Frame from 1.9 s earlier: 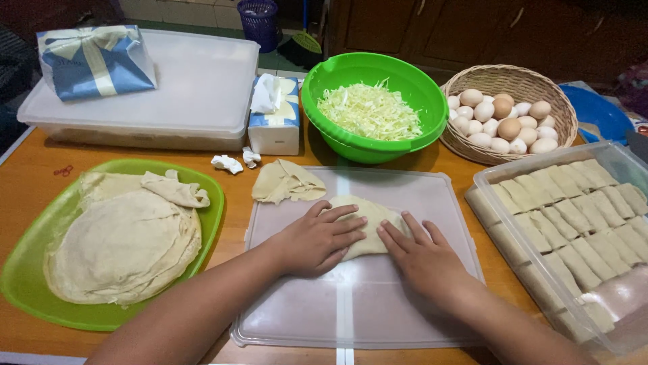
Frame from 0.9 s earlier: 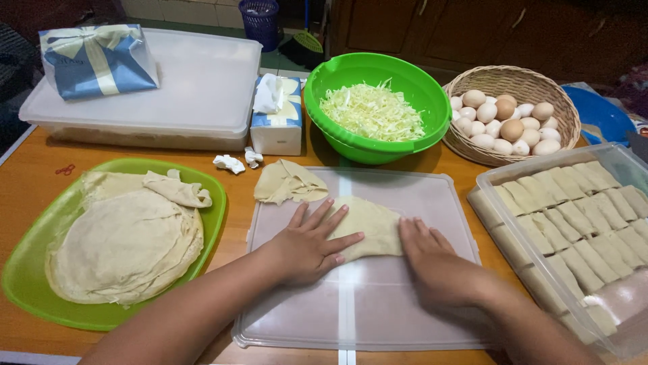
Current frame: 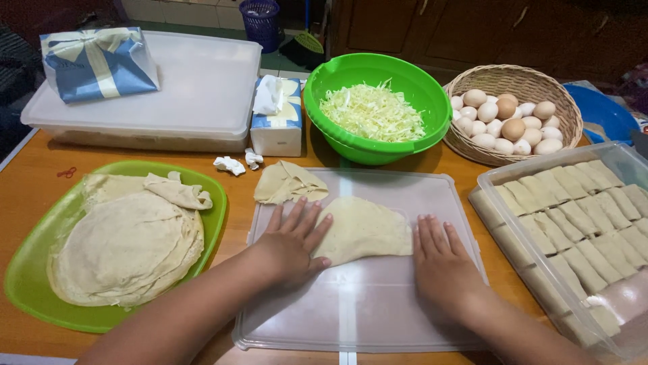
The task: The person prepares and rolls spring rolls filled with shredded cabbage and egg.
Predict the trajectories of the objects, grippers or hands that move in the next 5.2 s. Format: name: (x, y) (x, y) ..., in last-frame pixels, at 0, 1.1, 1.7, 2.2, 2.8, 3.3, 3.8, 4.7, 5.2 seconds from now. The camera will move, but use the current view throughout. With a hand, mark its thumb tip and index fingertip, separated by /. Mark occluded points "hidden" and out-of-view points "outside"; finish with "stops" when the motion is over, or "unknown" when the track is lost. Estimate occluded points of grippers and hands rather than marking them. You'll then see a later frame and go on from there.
spring roll in pale wrapper: (360, 231) (361, 227) (363, 219) (370, 221) (366, 221) (367, 220) (365, 219) (371, 220) (375, 227)
left hand: (328, 260)/(329, 215) (298, 224)/(312, 220) (303, 233)/(329, 205) (341, 218)/(344, 205) (340, 207)/(339, 205) (345, 197)/(341, 196) (332, 202)/(340, 192) (348, 248)/(355, 213) (350, 252)/(364, 248)
right hand: (428, 266)/(418, 226) (328, 282)/(309, 255) (347, 266)/(338, 253) (370, 265)/(360, 249) (370, 267)/(360, 247) (371, 263)/(364, 244) (369, 264)/(362, 245) (368, 263)/(361, 248) (409, 240)/(425, 248)

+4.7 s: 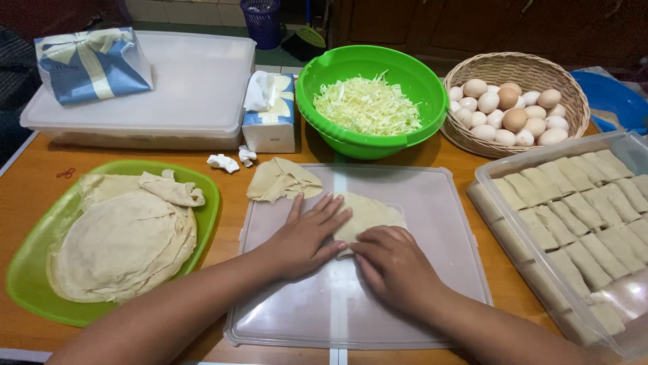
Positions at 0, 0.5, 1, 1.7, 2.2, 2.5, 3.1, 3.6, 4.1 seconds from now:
spring roll in pale wrapper: (364, 217) (369, 224) (371, 237) (363, 235) (352, 234) (353, 229) (353, 226) (355, 228) (352, 218)
left hand: (342, 246)/(349, 210) (343, 250)/(357, 246) (386, 213)/(399, 204) (370, 214)/(377, 209) (346, 219)/(356, 218) (337, 220)/(352, 219) (330, 221)/(346, 219) (351, 229)/(367, 206) (340, 252)/(350, 246)
right hand: (361, 261)/(354, 246) (405, 237)/(422, 245) (403, 241)/(411, 240) (384, 243)/(394, 205) (371, 251)/(371, 226) (364, 258)/(364, 233) (367, 261)/(360, 241) (365, 262)/(359, 242) (389, 249)/(371, 224)

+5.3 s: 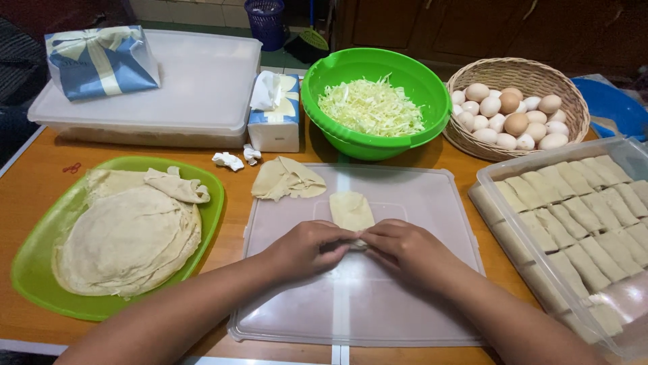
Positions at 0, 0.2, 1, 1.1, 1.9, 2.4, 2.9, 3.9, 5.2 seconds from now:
spring roll in pale wrapper: (351, 217) (351, 215) (350, 216) (350, 216) (347, 207) (352, 204) (348, 202) (346, 205) (353, 205)
left hand: (346, 251)/(357, 236) (345, 247)/(354, 232) (339, 219)/(337, 215) (342, 222)/(338, 217) (338, 220)/(337, 206) (337, 218)/(342, 203) (337, 221)/(338, 194) (338, 220)/(342, 190) (334, 206)/(341, 197)
right hand: (369, 254)/(361, 238) (370, 240)/(361, 225) (363, 214)/(363, 206) (366, 217)/(360, 210) (365, 211)/(361, 205) (363, 203)/(360, 187) (360, 213)/(357, 193) (366, 203)/(363, 198) (367, 209)/(360, 193)

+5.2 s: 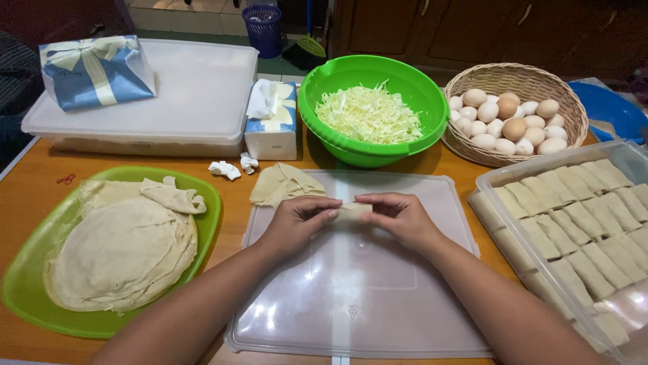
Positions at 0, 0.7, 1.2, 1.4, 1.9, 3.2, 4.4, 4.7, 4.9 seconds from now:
spring roll in pale wrapper: (351, 213) (347, 220) (348, 218) (351, 217) (346, 220) (591, 223) (621, 306) (621, 305) (626, 312)
left hand: (332, 215)/(339, 206) (336, 226)/(338, 213) (344, 245)/(350, 204) (340, 236)/(346, 205) (340, 235)/(347, 212) (345, 252)/(354, 230) (344, 259)/(357, 239) stops
right hand: (366, 217)/(358, 201) (363, 216)/(348, 202) (365, 215)/(358, 206) (363, 216)/(353, 201) (364, 220)/(360, 210) (585, 224)/(580, 189) (617, 297)/(618, 290) (643, 295)/(624, 283) (643, 298)/(627, 280)

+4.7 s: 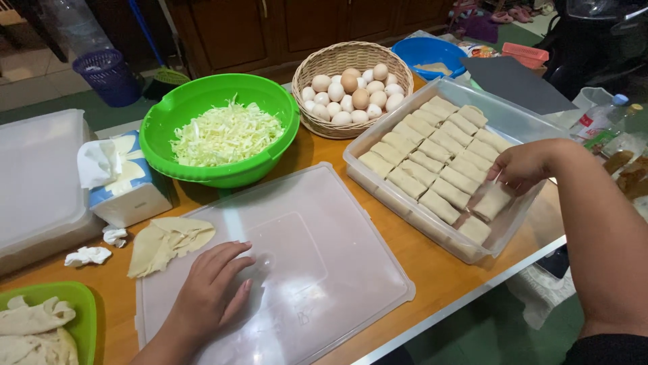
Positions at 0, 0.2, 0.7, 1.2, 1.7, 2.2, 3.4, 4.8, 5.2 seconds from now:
green plate with stack of wrappers: (40, 333) (40, 333) (40, 333) (40, 333) (40, 333) outside (276, 290) (274, 301) (274, 301)
thin round pastry wrapper: (30, 352) (30, 352) (30, 352) (30, 352) (30, 352) (30, 352) (30, 352) (295, 273) (295, 273)
left hand: (248, 285)/(250, 260) (247, 285)/(249, 261) (249, 284)/(251, 263) (235, 289)/(235, 281) outside outside outside outside/(239, 356) outside/(243, 364)
right hand: (501, 187)/(488, 183) (500, 191)/(488, 181) (496, 191)/(491, 182) (315, 212)/(315, 205) (147, 336)/(162, 320) (119, 345)/(123, 358) (349, 237)/(343, 236) outside/(280, 357) outside/(275, 356)

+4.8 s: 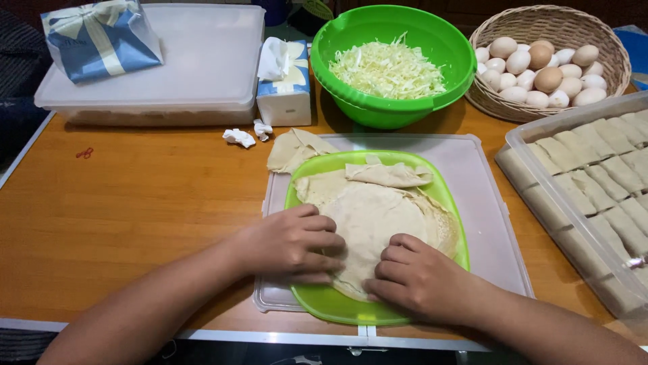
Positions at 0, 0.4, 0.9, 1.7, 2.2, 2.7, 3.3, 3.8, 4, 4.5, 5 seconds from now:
thin round pastry wrapper: (373, 231) (373, 231) (373, 227) (373, 222) (374, 221) (382, 225) (376, 221) (378, 222) (381, 223) (390, 223) (402, 219)
left hand: (329, 280)/(338, 267) (327, 280)/(338, 276) (340, 268)/(342, 260) (338, 251)/(342, 236) (343, 236)/(348, 226) (365, 231)/(371, 219) (347, 225)/(360, 206) (352, 215)/(355, 203) (358, 212)/(375, 199) (369, 204)/(378, 196) (388, 196)/(397, 184)
right hand: (381, 303)/(371, 286) (376, 298)/(367, 285) (365, 293)/(363, 263) (375, 263)/(375, 251) (383, 259)/(383, 247) (376, 257)/(384, 229) (379, 244)/(388, 240) (386, 241)/(390, 242) (389, 238)/(390, 251) (405, 232)/(396, 226) (420, 223)/(405, 215)

